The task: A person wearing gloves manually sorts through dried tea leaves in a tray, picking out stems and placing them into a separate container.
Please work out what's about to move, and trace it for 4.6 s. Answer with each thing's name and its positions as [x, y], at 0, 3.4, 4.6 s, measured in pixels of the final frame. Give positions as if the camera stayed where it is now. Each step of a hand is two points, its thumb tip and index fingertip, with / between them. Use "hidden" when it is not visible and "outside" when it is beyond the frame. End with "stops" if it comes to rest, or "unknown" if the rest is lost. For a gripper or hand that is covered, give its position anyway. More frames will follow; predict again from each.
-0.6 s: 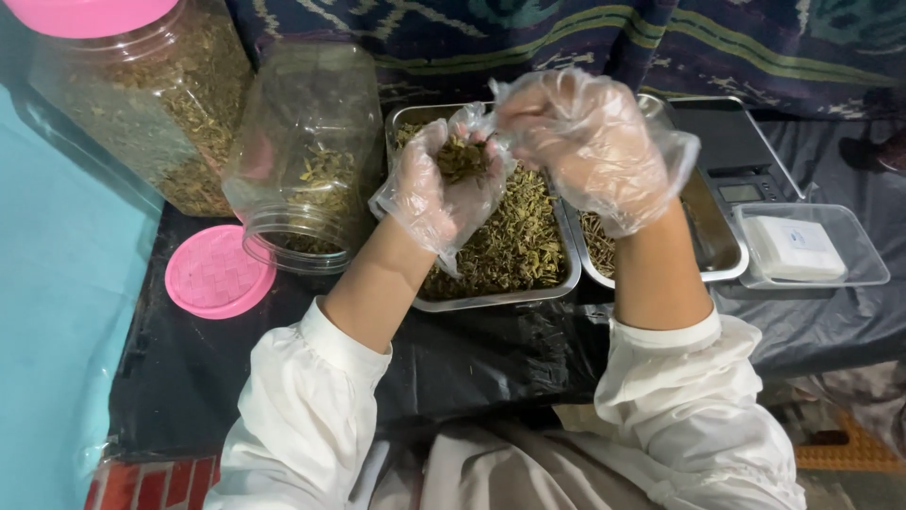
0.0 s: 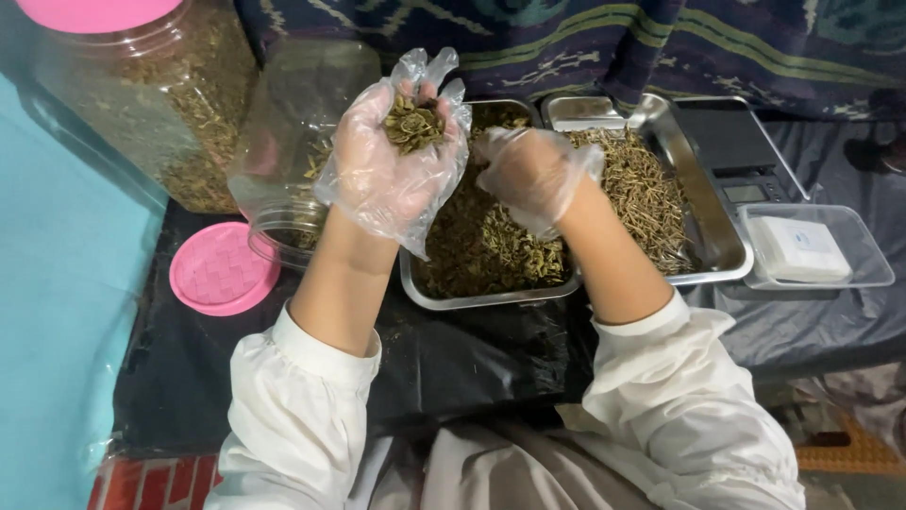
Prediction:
handful of dried tea leaves: [413, 125] [406, 119] [477, 166]
left hand: [392, 88]/[403, 92] [383, 84]/[397, 90] [466, 134]/[494, 141]
right hand: [501, 181]/[494, 183] [481, 201]/[479, 213] [515, 151]/[480, 138]

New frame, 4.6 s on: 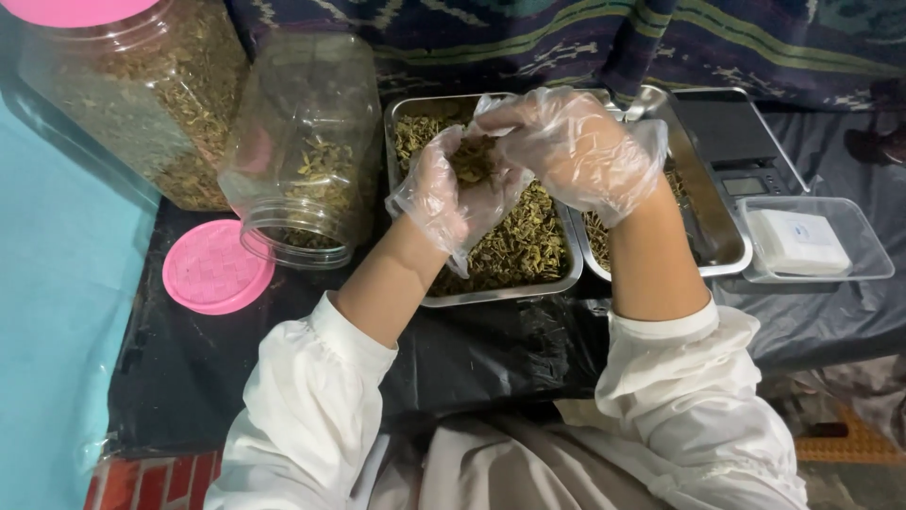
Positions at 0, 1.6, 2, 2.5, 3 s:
handful of dried tea leaves: [473, 160] [401, 116] stops
left hand: [462, 127]/[490, 135] [387, 85]/[393, 86] stops
right hand: [511, 144]/[475, 131] [500, 142]/[506, 166] [537, 131]/[488, 162] [448, 179]/[446, 191] [543, 160]/[479, 171]

